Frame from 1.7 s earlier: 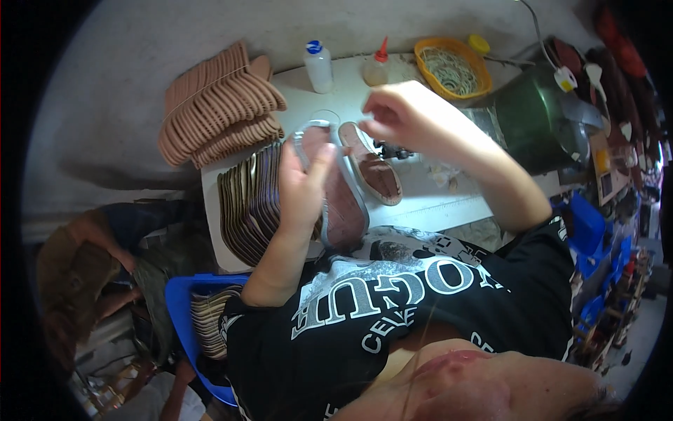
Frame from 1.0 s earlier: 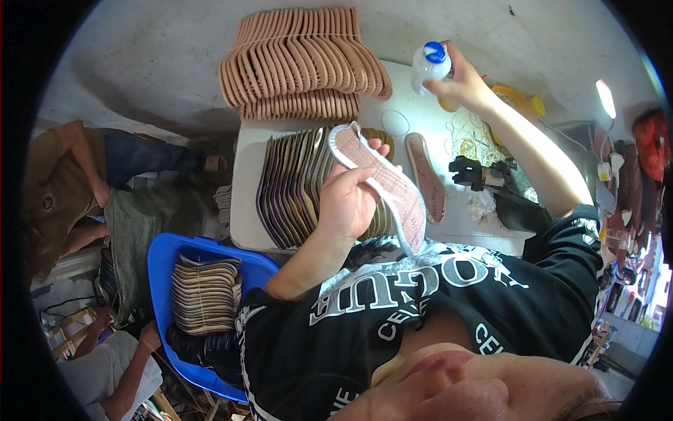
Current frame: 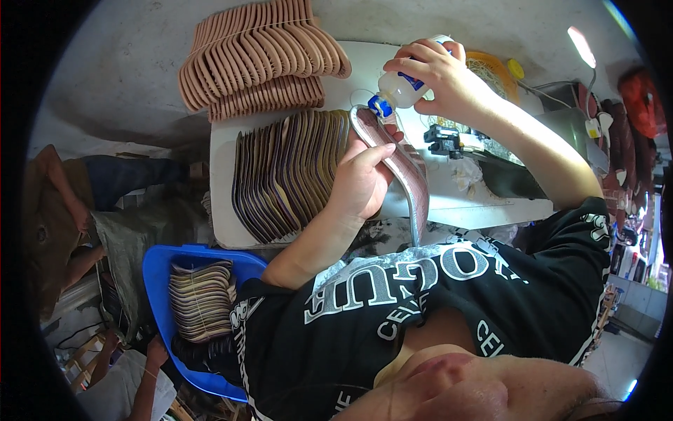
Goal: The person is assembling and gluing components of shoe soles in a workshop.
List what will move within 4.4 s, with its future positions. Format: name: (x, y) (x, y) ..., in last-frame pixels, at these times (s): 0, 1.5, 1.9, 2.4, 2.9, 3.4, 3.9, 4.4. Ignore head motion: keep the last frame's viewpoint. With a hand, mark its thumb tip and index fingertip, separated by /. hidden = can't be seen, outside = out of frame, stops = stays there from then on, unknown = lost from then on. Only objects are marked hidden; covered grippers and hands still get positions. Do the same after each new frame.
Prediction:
silver-edged insole: (401, 168) (415, 169) (446, 189) (463, 195) (472, 187) (479, 198) (483, 191) (423, 176)
white glue bottle with blue cap: (407, 82) (398, 57) stops
left hand: (388, 145)/(383, 117) (403, 146)/(402, 115) (443, 174)/(440, 137) (455, 194)/(460, 158) (462, 158)/(482, 160) (482, 178)/(490, 181) (482, 176)/(490, 176) (451, 139)/(444, 141)
right hand: (425, 99)/(392, 70) (391, 119)/(389, 119) (440, 136)/(427, 139) (463, 159)/(451, 151) (500, 155)/(473, 144) (505, 179)/(491, 171) (504, 186)/(504, 175) (445, 178)/(428, 183)

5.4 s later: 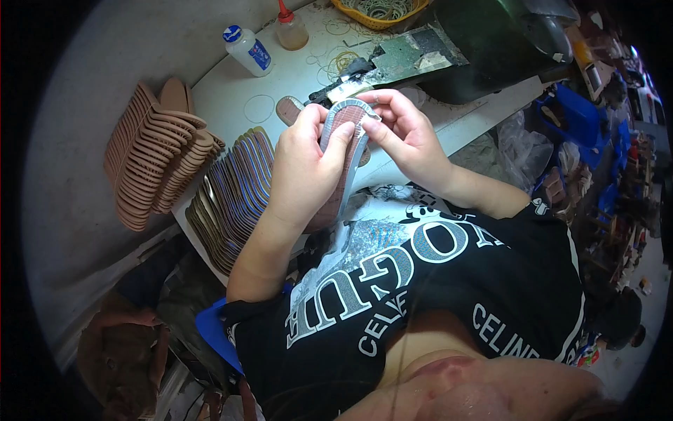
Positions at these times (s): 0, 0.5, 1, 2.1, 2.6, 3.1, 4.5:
silver-edged insole: (343, 163) (324, 162) (306, 144) (364, 144) (340, 120) (304, 165) (287, 179)
left hand: (350, 128)/(342, 129) (330, 110)/(328, 117) (335, 91)/(326, 109) (337, 88)/(325, 117) (316, 62)/(307, 88) (292, 108)/(317, 116) (269, 145)/(271, 144)
right hand: (367, 128)/(360, 105) (339, 152)/(332, 159) (338, 121)/(326, 144) (376, 125)/(362, 143) (349, 113)/(346, 131) (312, 129)/(333, 96) (321, 147)/(311, 92)

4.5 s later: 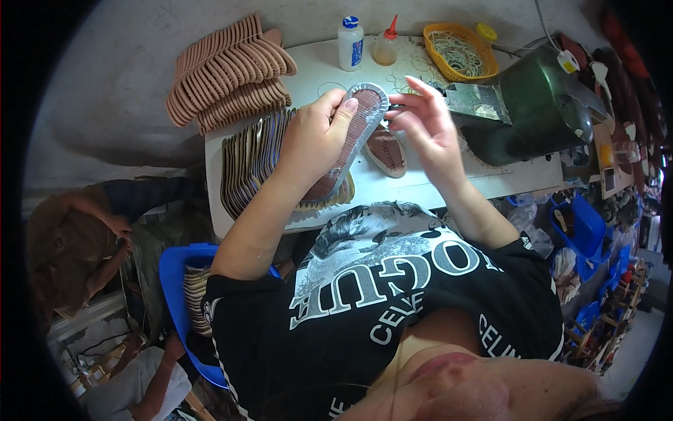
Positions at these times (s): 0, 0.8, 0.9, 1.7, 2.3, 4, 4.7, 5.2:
silver-edged insole: (349, 142) (292, 241) (292, 242) (232, 266) (180, 273) hidden hidden hidden
left hand: (354, 105)/(350, 109) (284, 196)/(312, 198) (282, 195)/(309, 197) (214, 223)/(231, 211) (152, 243)/(152, 227) (168, 176)/(171, 172) (201, 188)/(197, 192) (212, 207)/(204, 206)
right hand: (397, 123)/(405, 83) (348, 217)/(316, 195) (343, 223)/(312, 202) (291, 164)/(278, 153) (295, 149)/(287, 146) (178, 276)/(157, 264) (221, 271)/(202, 270) (252, 216)/(242, 215)

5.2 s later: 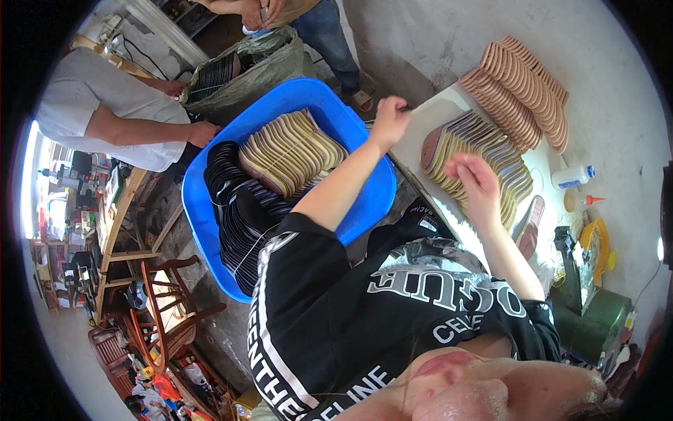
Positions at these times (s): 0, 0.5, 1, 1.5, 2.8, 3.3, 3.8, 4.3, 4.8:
pink insole with yellow edging: hidden hidden hidden hidden (507, 205) (529, 238) (530, 212) (558, 238) (552, 241)
left hand: (403, 114)/(396, 104) (459, 199)/(463, 173) (494, 228)/(501, 180) (390, 159)/(381, 141) (502, 217)/(504, 209) (541, 238)/(541, 232) (561, 198)/(561, 195) (583, 233)/(583, 228) (579, 237)/(578, 232)
right hand: (462, 169)/(456, 159) (453, 200)/(451, 198) (474, 155)/(445, 145) (476, 217)/(467, 209) (537, 288)/(531, 288) (533, 262)/(532, 251) (569, 263)/(564, 249) (571, 257)/(567, 238) (571, 254)/(558, 239)

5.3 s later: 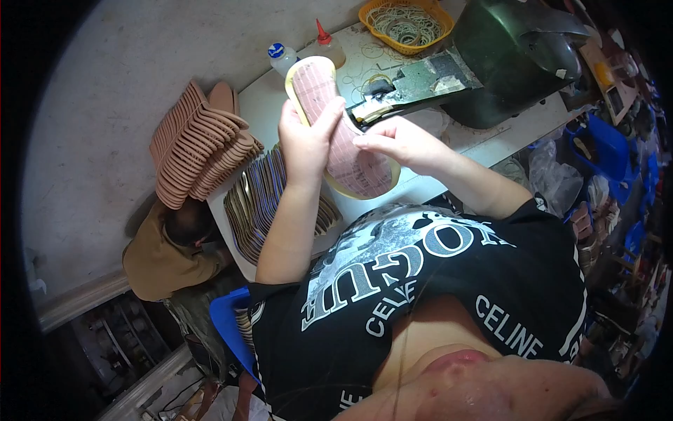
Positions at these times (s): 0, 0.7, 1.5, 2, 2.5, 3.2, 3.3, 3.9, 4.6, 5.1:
pink insole with yellow edging: (339, 132) (362, 120) (339, 120) (330, 128) (349, 159) (362, 136) (362, 132) (348, 102) (337, 118) (346, 164)
left hand: (342, 103)/(325, 95) (355, 81)/(328, 83) (351, 116)/(340, 105) (344, 112)/(330, 115) (348, 116)/(341, 136) (345, 111)/(331, 133) (343, 106)/(329, 129) (340, 93)/(336, 63) (351, 115)/(338, 117) (352, 115)/(348, 135)
right hand: (359, 147)/(355, 154) (390, 167)/(383, 173) (367, 121)/(354, 138) (365, 111)/(356, 134) (356, 145)/(352, 144) (384, 187)/(380, 191) (385, 187)/(379, 195) (370, 130)/(354, 144) (368, 118)/(353, 136) (366, 113)/(359, 127)

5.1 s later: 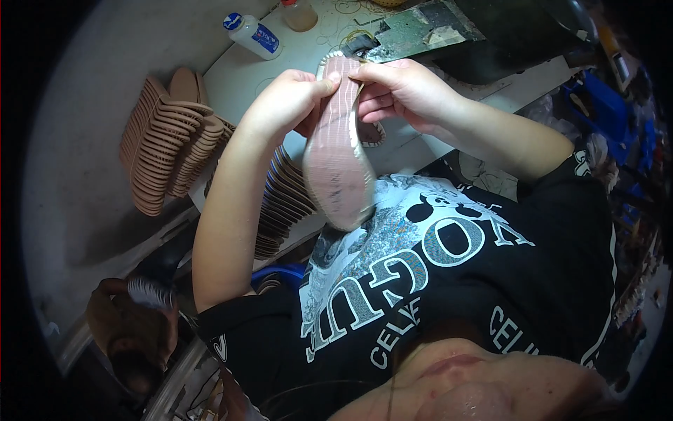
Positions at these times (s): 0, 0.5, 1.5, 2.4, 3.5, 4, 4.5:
pink insole with yellow edging: (339, 137) (369, 94) (303, 131) (303, 131) hidden hidden hidden
pink insole with yellow edging: hidden hidden hidden (287, 149) (310, 94) (325, 95) (328, 85)
left hand: (339, 77)/(336, 102) (330, 60)/(313, 102) (298, 158)/(278, 143) (254, 140)/(279, 125) (325, 92)/(307, 74) (315, 66)/(303, 64) (312, 52)/(308, 56)
right hand: (356, 70)/(348, 90) (405, 108)/(394, 111) (313, 168)/(309, 149) (338, 159)/(320, 151) (337, 121)/(341, 132) (361, 133)/(345, 134) (359, 128)/(344, 133)

